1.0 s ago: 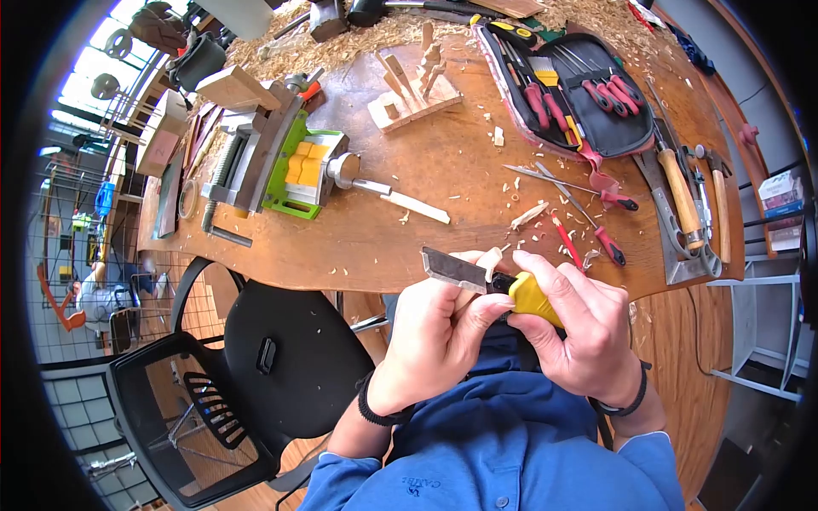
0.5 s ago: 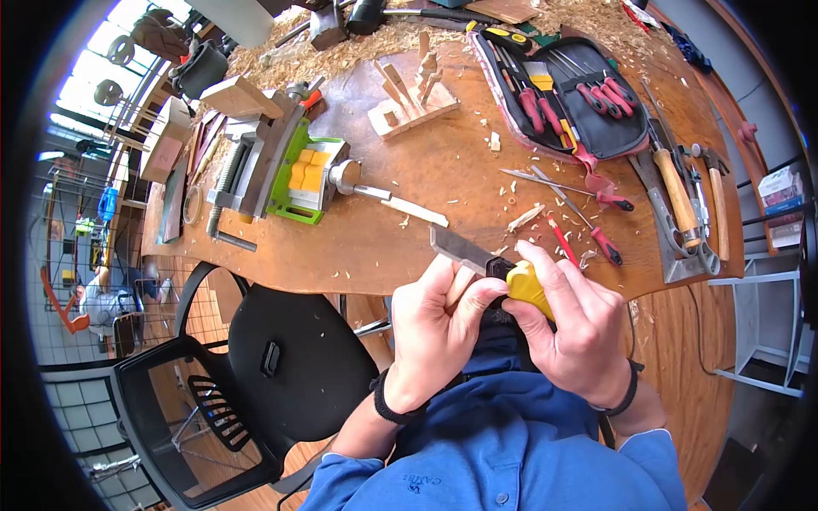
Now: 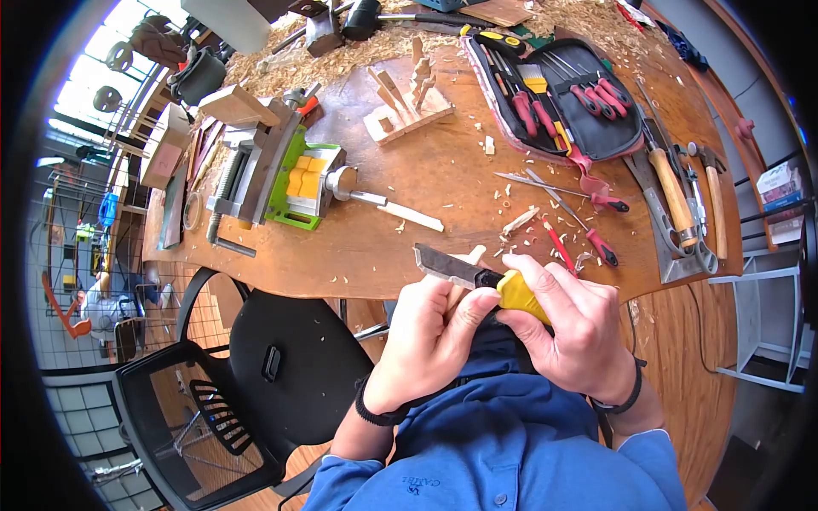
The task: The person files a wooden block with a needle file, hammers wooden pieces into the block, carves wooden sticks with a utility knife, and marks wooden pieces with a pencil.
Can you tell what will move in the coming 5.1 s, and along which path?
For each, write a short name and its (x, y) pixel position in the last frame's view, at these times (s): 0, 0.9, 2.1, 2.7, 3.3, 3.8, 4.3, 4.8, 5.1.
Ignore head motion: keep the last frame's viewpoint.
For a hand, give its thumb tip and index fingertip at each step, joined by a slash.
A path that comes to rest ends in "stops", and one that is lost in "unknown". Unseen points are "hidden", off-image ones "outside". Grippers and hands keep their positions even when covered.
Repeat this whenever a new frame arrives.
yellow utility knife: (497, 284) (500, 275) (507, 263) (502, 274) (504, 271) (510, 260) stops
small wooden stick: (461, 280) (463, 274) (462, 260) (460, 274) (464, 266) (464, 267) (465, 268) (468, 272) (472, 262)
left hand: (496, 293)/(483, 291) (493, 284)/(474, 278) (497, 273)/(477, 255) (498, 285)/(478, 266) (497, 282)/(483, 238) (498, 271)/(483, 264) (500, 273)/(482, 268) (502, 274)/(482, 282) (506, 274)/(494, 253)
right hand: (497, 316)/(511, 252) (496, 308)/(513, 245) (501, 295)/(526, 231) (499, 307)/(518, 245) (502, 304)/(521, 239) (505, 292)/(527, 235) (508, 292)/(528, 236) (506, 298)/(524, 242) (504, 295)/(526, 235)

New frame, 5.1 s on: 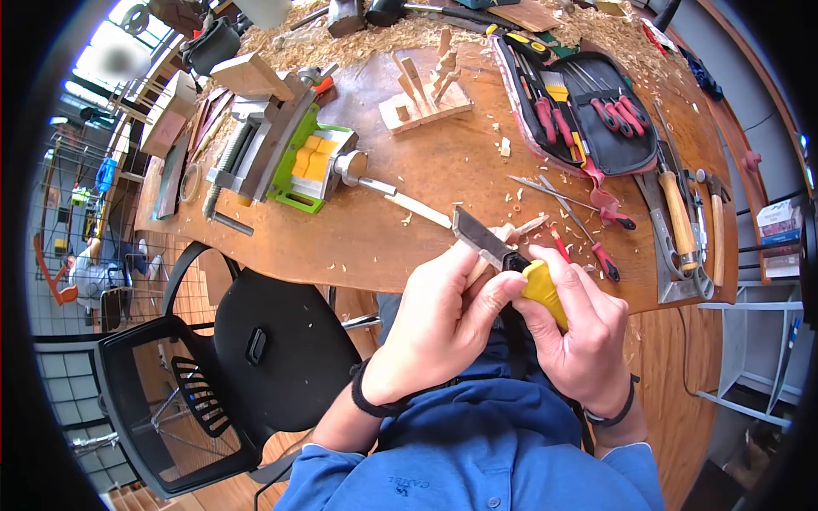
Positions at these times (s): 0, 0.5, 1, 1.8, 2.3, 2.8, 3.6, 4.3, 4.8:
yellow utility knife: (524, 268) (535, 261) (533, 261) (548, 282) (535, 281) (525, 272) (520, 274) (515, 277) (518, 282)
small wooden stick: (482, 263) (482, 265) (483, 265) (497, 281) (487, 279) (479, 278) (478, 272) (478, 276) (474, 279)
left hand: (515, 279)/(504, 257) (514, 275)/(500, 261) (505, 271)/(487, 266) (496, 255)/(516, 246) (525, 299)/(517, 266) (509, 278)/(501, 267) (519, 283)/(486, 282) (512, 285)/(490, 272) (512, 289)/(497, 253)
right hand: (511, 300)/(540, 242) (517, 292)/(547, 237) (518, 293)/(546, 238) (543, 308)/(572, 262) (526, 309)/(550, 267) (515, 297)/(547, 252) (510, 301)/(538, 260) (505, 308)/(534, 266) (507, 313)/(536, 269)

